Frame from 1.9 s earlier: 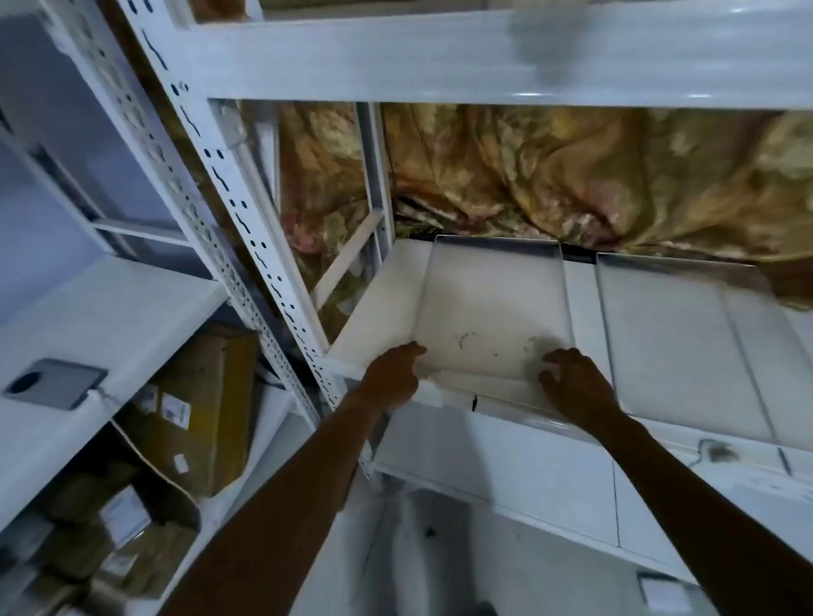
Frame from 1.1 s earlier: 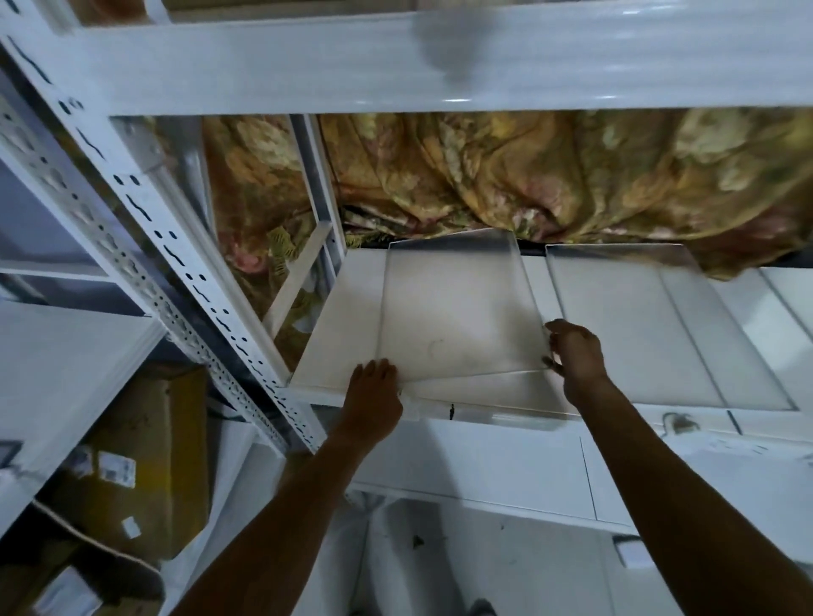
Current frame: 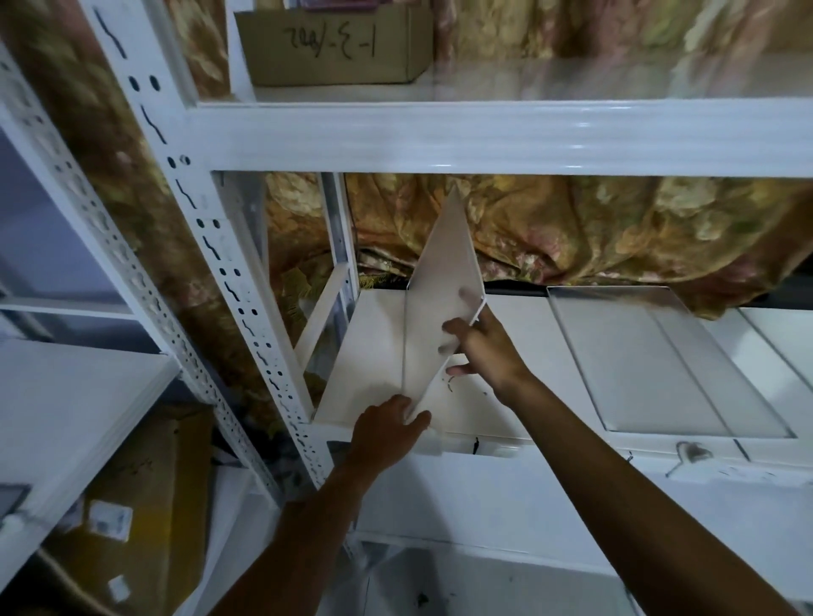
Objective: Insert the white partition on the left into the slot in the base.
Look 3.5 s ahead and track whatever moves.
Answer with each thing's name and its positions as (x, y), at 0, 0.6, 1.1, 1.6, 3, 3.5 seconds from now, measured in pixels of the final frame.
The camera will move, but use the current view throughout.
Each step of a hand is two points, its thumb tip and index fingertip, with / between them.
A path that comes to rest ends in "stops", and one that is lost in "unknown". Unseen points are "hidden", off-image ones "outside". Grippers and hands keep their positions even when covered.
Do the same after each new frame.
left hand: (428, 409)/(414, 404) (436, 369)/(430, 313) (443, 363)/(443, 312) (441, 361)/(439, 314) (434, 361)/(433, 346) (434, 365)/(427, 347)
right hand: (448, 324)/(451, 297) (428, 325)/(423, 312) (434, 315)/(427, 294) (435, 310)/(431, 286) (427, 310)/(428, 280) (422, 310)/(419, 286)

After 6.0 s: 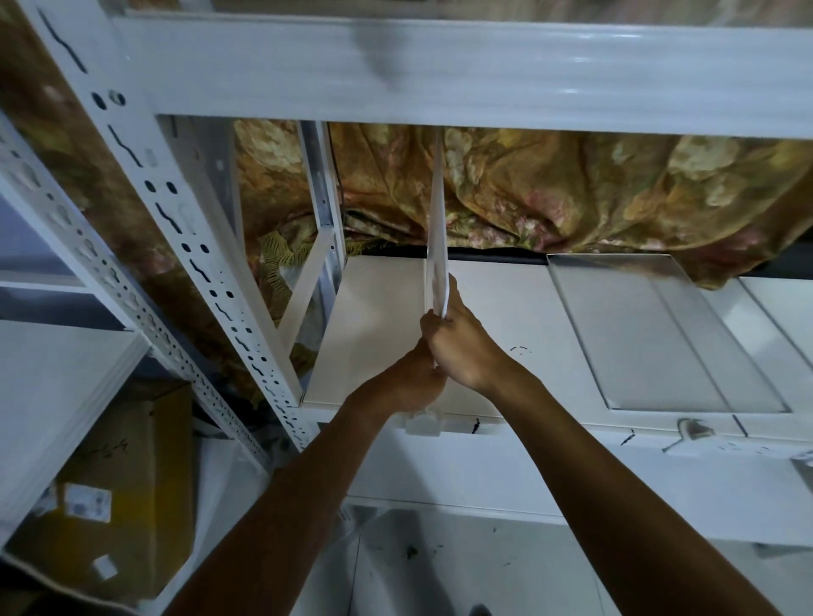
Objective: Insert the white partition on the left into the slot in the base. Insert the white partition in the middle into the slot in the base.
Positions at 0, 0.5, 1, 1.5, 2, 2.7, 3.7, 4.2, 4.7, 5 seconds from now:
translucent white partition panel: (654, 330) (654, 330) (654, 330) (654, 330) (654, 330) (654, 330) (667, 332) (663, 331) (671, 331) (673, 340)
right hand: (423, 317)/(427, 269) (422, 318)/(425, 268) (422, 316)/(425, 269) (424, 314)/(424, 283) (479, 376)/(478, 378) (687, 447)/(675, 441) (727, 425)/(728, 406) (727, 413)/(727, 407) (741, 419)/(723, 390) (772, 405)/(765, 388)

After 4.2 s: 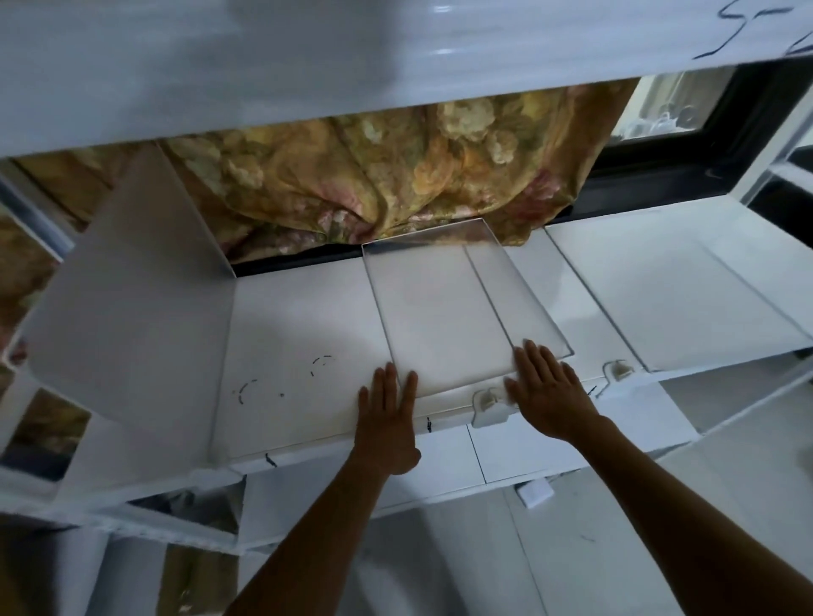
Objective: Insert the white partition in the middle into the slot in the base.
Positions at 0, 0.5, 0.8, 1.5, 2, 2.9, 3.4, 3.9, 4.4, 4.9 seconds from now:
translucent white partition panel: (455, 305) (460, 304) (468, 311) (480, 304) (473, 289) (499, 244) (493, 244) (479, 242) stops
left hand: (414, 445)/(408, 369) (415, 438)/(404, 365) (442, 425)/(408, 363) (453, 446)/(413, 374) (486, 410)/(430, 383) (546, 342)/(522, 303) (537, 340)/(515, 299) (523, 331)/(505, 309) stops
right hand: (510, 376)/(526, 363) (515, 381)/(515, 350) (552, 355)/(553, 338) (583, 339)/(594, 345) (557, 297)/(548, 316) (549, 273)/(524, 283) (535, 289)/(516, 292) (510, 284)/(494, 277) (499, 281)/(484, 265) (507, 293)/(486, 277)

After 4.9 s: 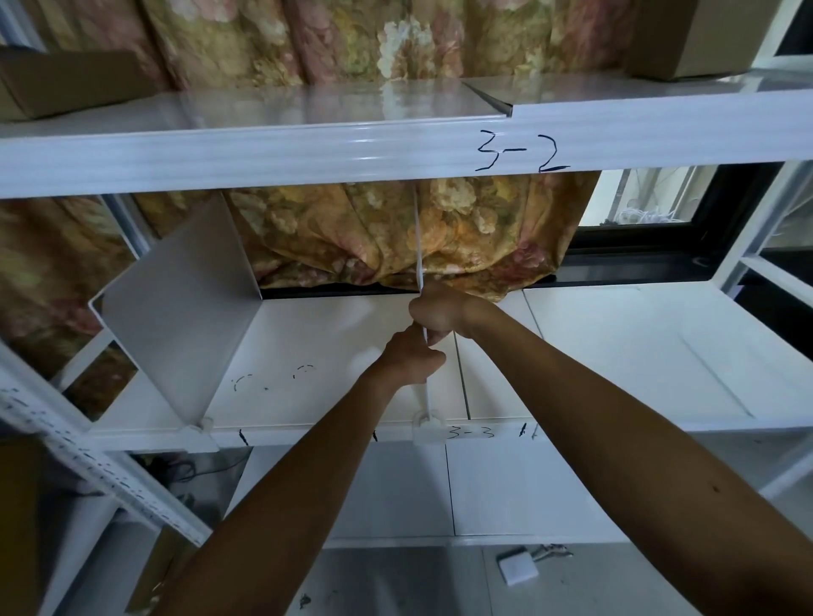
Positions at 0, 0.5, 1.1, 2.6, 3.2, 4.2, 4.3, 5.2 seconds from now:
left hand: (438, 354)/(431, 335) (434, 355)/(429, 337) (435, 355)/(431, 319) (429, 364)/(421, 332) (424, 365)/(413, 374) (432, 371)/(426, 373) (432, 372)/(426, 363) (460, 422)/(439, 441)
right hand: (418, 314)/(416, 306) (422, 312)/(421, 301) (428, 317)/(422, 319) (417, 330)/(409, 314) (415, 331)/(411, 312) (429, 338)/(427, 322) (428, 340)/(425, 324) (473, 408)/(479, 386)

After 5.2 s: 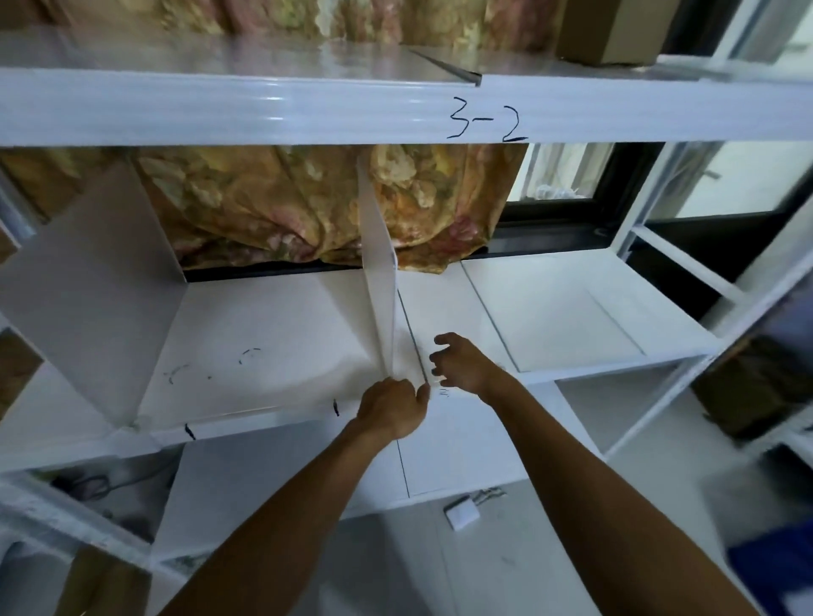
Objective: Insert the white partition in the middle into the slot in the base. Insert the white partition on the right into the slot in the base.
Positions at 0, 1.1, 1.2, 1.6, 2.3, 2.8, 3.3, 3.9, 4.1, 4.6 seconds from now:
translucent white partition panel: (549, 307) (549, 307) (549, 307) (555, 301) (505, 256) (491, 256) (492, 255) (489, 253) stops
left hand: (425, 385)/(404, 405) (550, 383)/(538, 349) (547, 391)/(536, 356) (548, 384)/(536, 355) (537, 334)/(518, 321) (525, 327)/(509, 321) (532, 329)/(515, 321) (530, 323)/(508, 309) (527, 321)/(507, 304) (512, 331)/(493, 314)
right hand: (436, 371)/(437, 350) (577, 361)/(572, 391) (583, 357)/(576, 386) (598, 348)/(581, 350) (553, 274)/(541, 287) (538, 271)/(526, 264) (545, 256)/(527, 242) (535, 259)/(521, 244) (530, 258)/(520, 240) (527, 280)/(512, 259)

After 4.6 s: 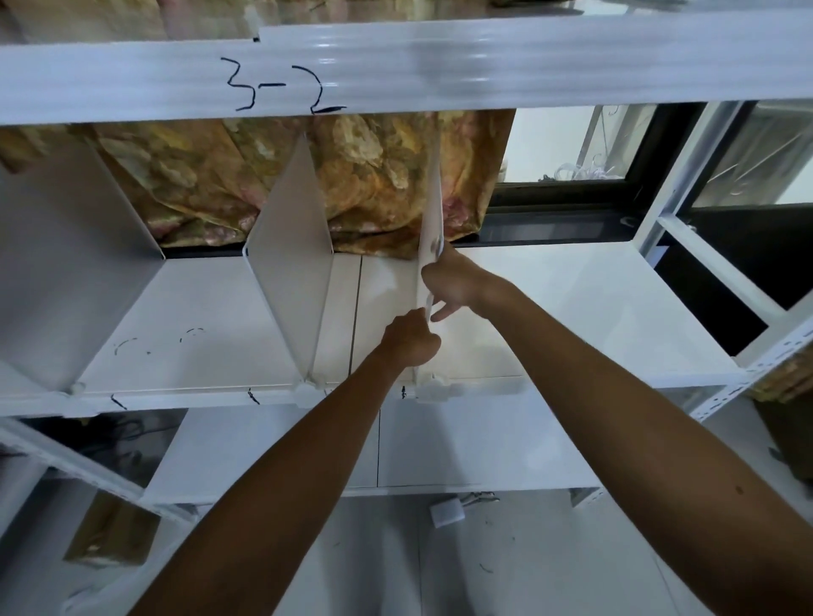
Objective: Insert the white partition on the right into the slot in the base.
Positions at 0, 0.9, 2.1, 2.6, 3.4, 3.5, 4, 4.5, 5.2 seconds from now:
left hand: (430, 337)/(421, 316) (444, 325)/(442, 306) (443, 316)/(436, 294) (441, 318)/(437, 295) (441, 323)/(439, 307) (440, 324)/(435, 310) (439, 328)/(445, 312) (441, 322)/(445, 309) (442, 319)/(437, 306)
right hand: (425, 282)/(426, 254) (436, 270)/(431, 265) (429, 262)/(430, 253) (427, 268)/(427, 259) (434, 269)/(431, 258) (430, 273)/(431, 260) (422, 263)/(429, 248) (428, 271)/(434, 252) (426, 288)/(428, 277)

